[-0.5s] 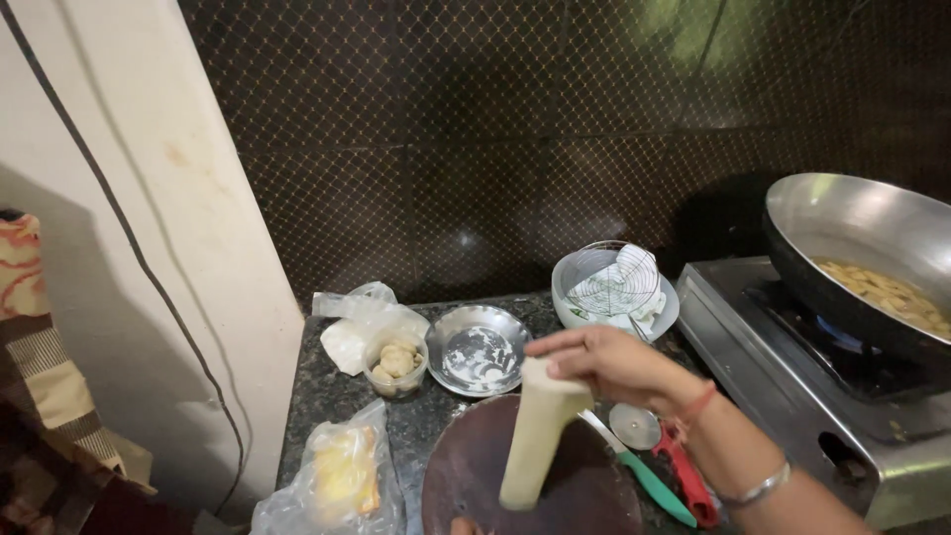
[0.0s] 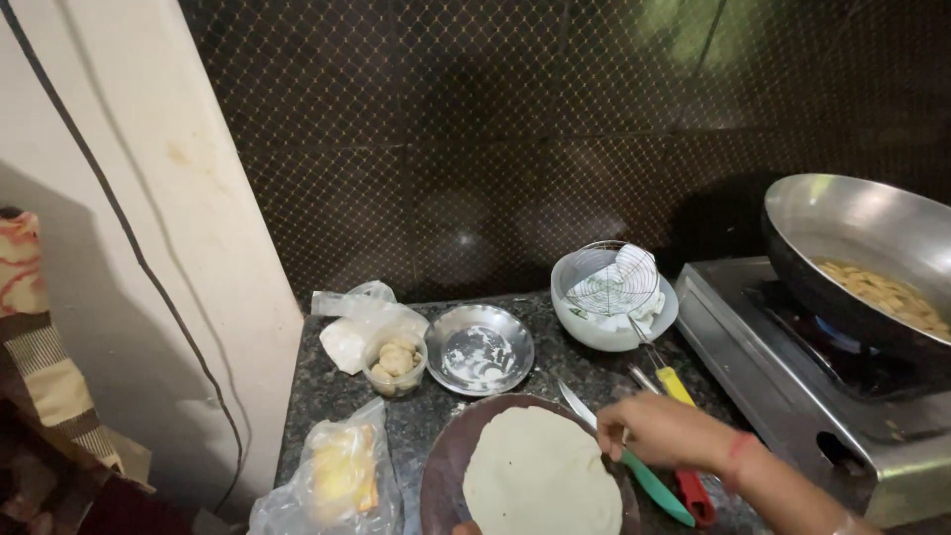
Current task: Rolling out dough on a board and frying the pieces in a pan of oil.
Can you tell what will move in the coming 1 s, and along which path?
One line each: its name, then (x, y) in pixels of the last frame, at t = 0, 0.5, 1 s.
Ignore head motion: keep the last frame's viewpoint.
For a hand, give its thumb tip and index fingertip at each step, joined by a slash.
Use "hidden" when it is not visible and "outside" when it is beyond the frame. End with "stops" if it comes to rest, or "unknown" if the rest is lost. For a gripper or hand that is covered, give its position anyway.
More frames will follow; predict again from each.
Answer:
right hand: (627, 444)/(611, 452) (644, 497)/(646, 499) (557, 452)/(563, 430)

